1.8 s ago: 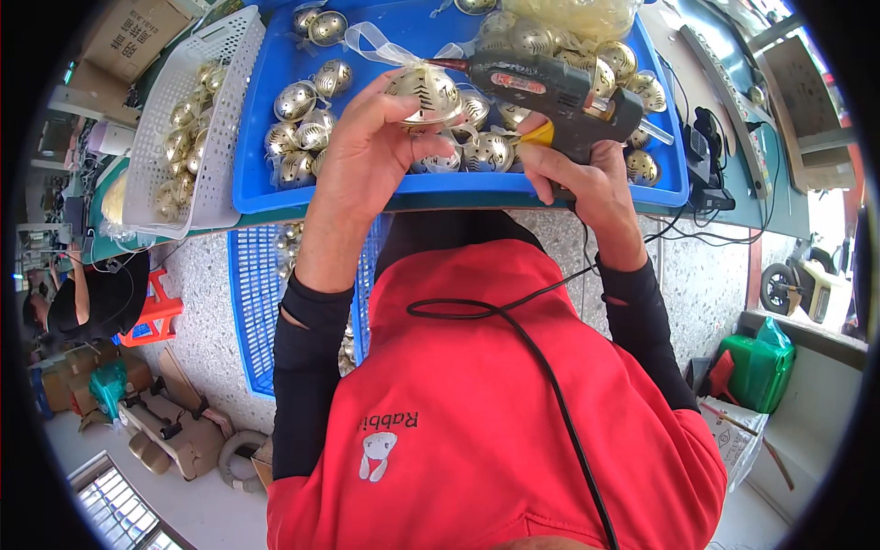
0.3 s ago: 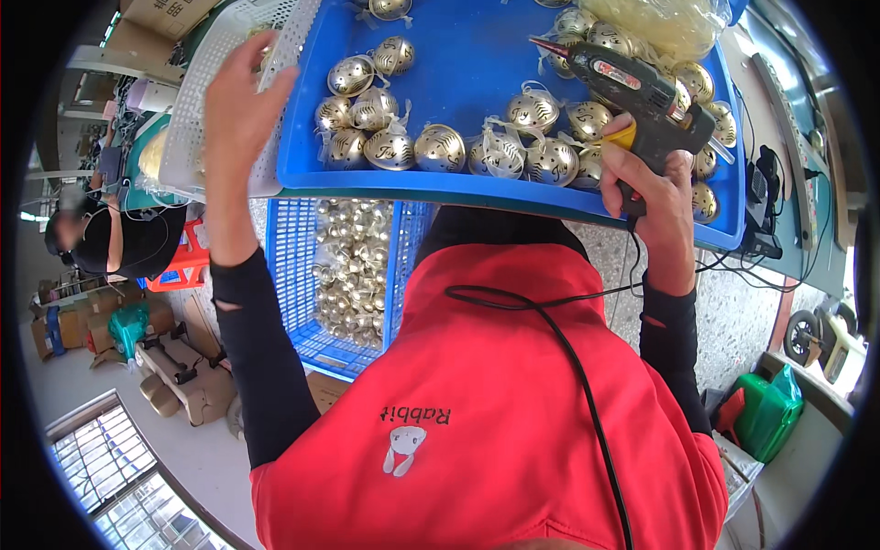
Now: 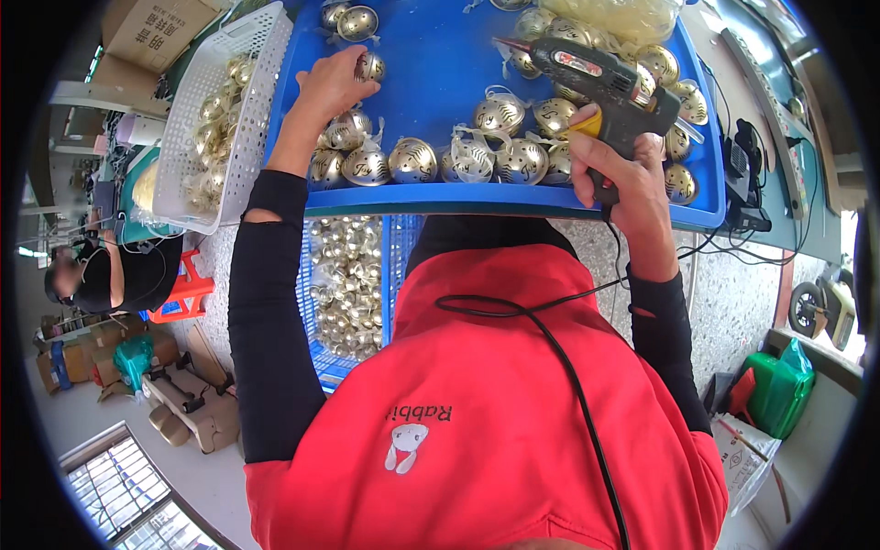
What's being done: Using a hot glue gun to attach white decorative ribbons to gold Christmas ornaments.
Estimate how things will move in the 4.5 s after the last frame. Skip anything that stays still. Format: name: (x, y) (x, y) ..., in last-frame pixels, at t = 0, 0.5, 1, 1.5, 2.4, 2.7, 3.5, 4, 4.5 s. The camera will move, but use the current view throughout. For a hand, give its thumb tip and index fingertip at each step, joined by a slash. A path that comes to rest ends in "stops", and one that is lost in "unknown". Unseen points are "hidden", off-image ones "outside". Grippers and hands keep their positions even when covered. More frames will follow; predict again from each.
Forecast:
black hot glue gun: (598, 80) (614, 65) (597, 69) (616, 63) (569, 68) (576, 73) (583, 55) (589, 110) (584, 108)
gold ball ornament: (369, 67) (439, 67) (356, 62) stops
gold ball ornament: (328, 99) (328, 99) (328, 99) (390, 71) (475, 133) (481, 138) (503, 149) (463, 116) (467, 120)
left hand: (376, 88)/(362, 49) (456, 97)/(427, 40) (364, 78)/(341, 58) (414, 98)/(396, 50) (438, 80)/(482, 89) (485, 104)/(488, 103) (498, 125)/(497, 72) (480, 117)/(456, 47) (466, 110)/(454, 46)
right hand: (580, 140)/(572, 122) (574, 117)/(568, 90) (564, 121)/(559, 100) (546, 102)/(546, 71) (522, 51)/(529, 33) (531, 38)/(543, 20) (530, 12)/(538, 11) (573, 162)/(561, 152) (570, 160)/(568, 153)

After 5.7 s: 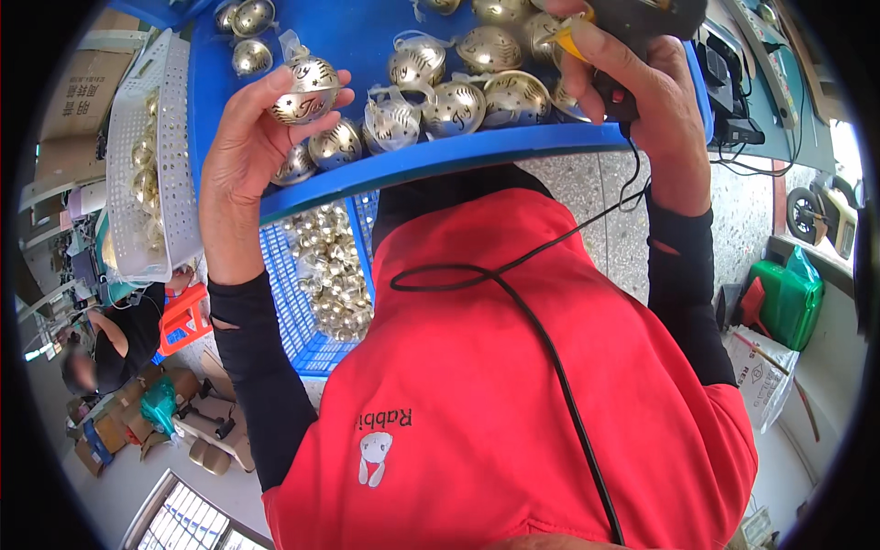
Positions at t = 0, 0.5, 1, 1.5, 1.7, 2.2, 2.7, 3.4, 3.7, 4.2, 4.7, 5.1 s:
black hot glue gun: (635, 19) outside outside (708, 7) (707, 17) outside outside outside outside outside outside outside
gold ball ornament: (304, 91) outside outside hidden hidden hidden outside outside outside (399, 24) (401, 29) (396, 43)
left hand: (279, 71)/(323, 67) outside outside unknown
right hand: (574, 18)/(558, 2) (629, 29)/(609, 7) (643, 14)/outside (666, 23)/(658, 8) (668, 37)/(660, 21) outside outside outside outside outside outside outside

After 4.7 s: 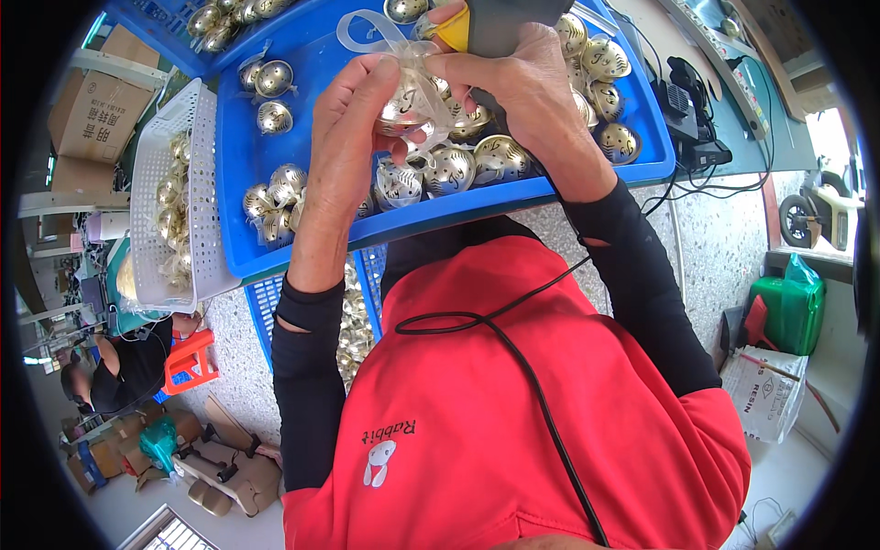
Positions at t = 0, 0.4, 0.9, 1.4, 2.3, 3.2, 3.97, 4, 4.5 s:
black hot glue gun: (502, 19) (497, 27) (488, 33) (492, 34) (488, 41) (504, 24) (395, 43) (396, 41) (461, 19)
gold ball ornament: (403, 102) (399, 112) (396, 112) (408, 117) (401, 122) (334, 117) (293, 108) (299, 106) (203, 183)
sheer white ribbon bow: (415, 63) (413, 76) (400, 77) (407, 78) (398, 89) (333, 81) (273, 78) (278, 76) hidden
left hand: (386, 59)/(413, 67) (375, 68)/(405, 67) (340, 63)/(376, 70) (379, 89)/(399, 77) (359, 83)/(363, 80) (271, 97)/(311, 78) (213, 108)/(252, 91) (224, 100)/(261, 85) (152, 187)/(175, 173)
right hand: (425, 50)/(432, 20) (421, 47)/(429, 25) (416, 57)/(422, 45) (424, 54)/(428, 38) (410, 62)/(426, 37) (443, 40)/(448, 38) (354, 109)/(363, 52) (347, 113)/(357, 52) (440, 79)/(445, 48)

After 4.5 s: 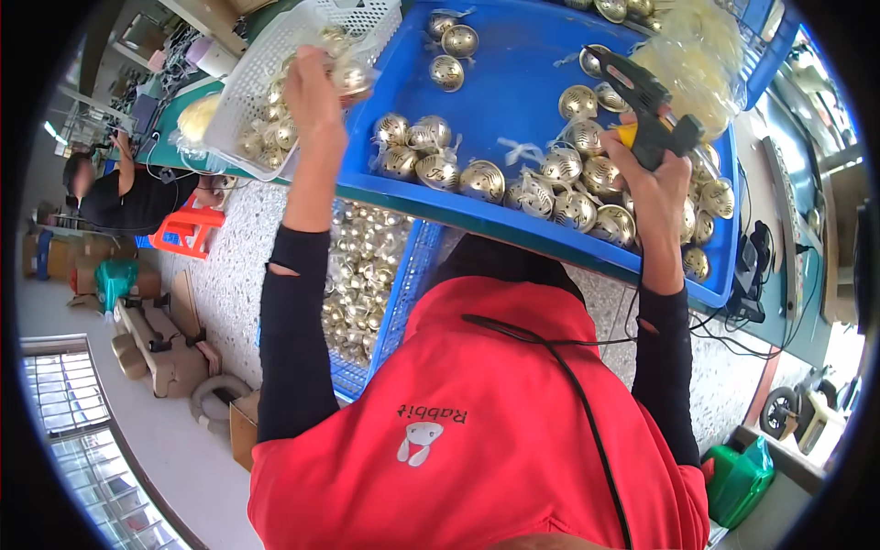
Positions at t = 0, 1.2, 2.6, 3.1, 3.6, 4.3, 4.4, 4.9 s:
black hot glue gun: (649, 107) (695, 152) (701, 144) (709, 147) (701, 153) (692, 142) (689, 139) (684, 192)
gold ball ornament: hidden (583, 133) (592, 135) (587, 151) (590, 160) (620, 189) (618, 188) (577, 141)
left hand: (305, 47)/(327, 53) (598, 146)/(571, 113) (617, 153)/(611, 118) (611, 150)/(605, 129) (599, 122)/(611, 135) (635, 160)/(650, 140) (630, 165)/(650, 135) (598, 161)/(604, 96)
right hand: (611, 139)/(623, 118) (653, 143)/(660, 131) (644, 118)/(661, 102) (676, 117)/(680, 100) (677, 123)/(680, 103) (677, 113)/(671, 114) (674, 108)/(669, 108) (662, 228)/(652, 213)

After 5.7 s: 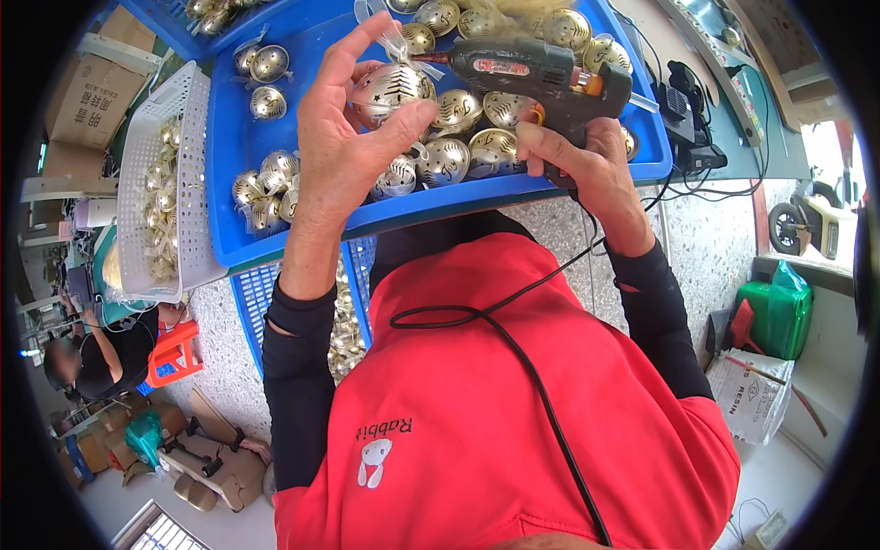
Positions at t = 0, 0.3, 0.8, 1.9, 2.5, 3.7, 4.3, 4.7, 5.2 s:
black hot glue gun: (536, 76) (537, 76) (540, 75) (588, 67) (651, 46) (681, 54) outside outside (599, 5)
gold ball ornament: (393, 95) (396, 93) (400, 90) (336, 133) (437, 11) outside outside outside (319, 31)
sheer white ribbon bow: hidden hidden hidden hidden hidden hidden outside (465, 6) (490, 19)
left hand: (430, 111)/(394, 23) (434, 108)/(391, 18) (435, 102)/(381, 9) (345, 124)/(345, 117) (455, 9)/(447, 16) outside outside outside (303, 14)/(350, 4)
right hand: (526, 130)/(521, 120) (527, 131)/(522, 123) (528, 125)/(518, 125) (551, 84)/(532, 78) (607, 68)/(593, 39) (636, 76)/(631, 56) (574, 1)/outside (510, 6)/outside (518, 8)/outside

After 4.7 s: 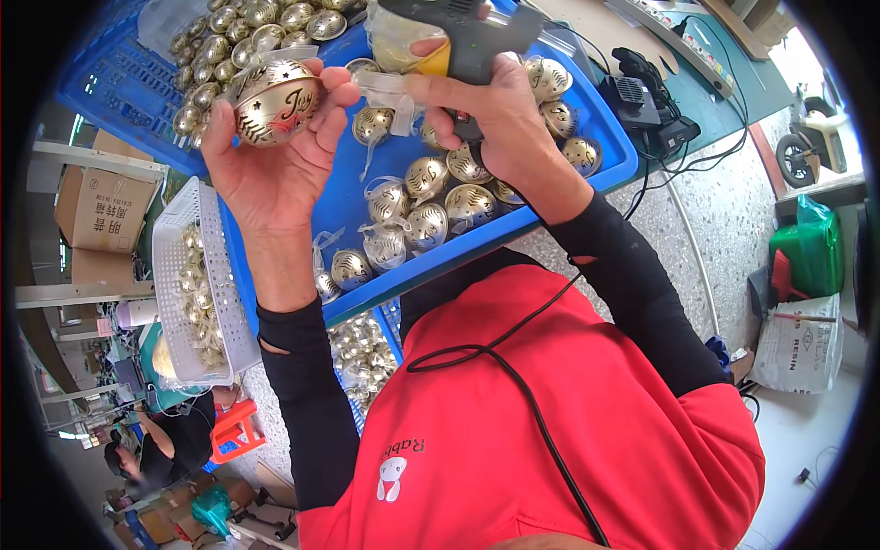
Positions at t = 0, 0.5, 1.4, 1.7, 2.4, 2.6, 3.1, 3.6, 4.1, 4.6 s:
black hot glue gun: (470, 30) (498, 44) (480, 69) (494, 97) (508, 116) (477, 125) (463, 109) (492, 107) (482, 115) (488, 124)
gold ball ornament: (279, 103) (286, 149) (355, 154) (340, 170) (378, 180) (363, 180) (360, 184) (370, 187) (413, 212) (402, 204)
sheer white ribbon bow: (390, 94) (413, 99) (415, 118) (422, 130) (439, 160) (443, 169) (433, 177) (423, 185) (409, 181) (398, 186)
left hand: (203, 108)/(313, 58) (268, 142)/(303, 117) (355, 147)/(370, 131) (329, 164)/(357, 147) (365, 161)/(402, 155) (327, 165)/(390, 154) (304, 172)/(380, 143) (318, 167)/(370, 162) (380, 176)/(410, 169) (381, 177)/(397, 166)
right hand: (425, 80)/(421, 52) (430, 81)/(433, 50) (422, 88)/(421, 77) (441, 100)/(442, 86) (459, 121)/(452, 94) (437, 152)/(424, 114) (425, 177)/(414, 130) (443, 170)/(423, 116) (426, 185)/(407, 137) (421, 186)/(413, 139)

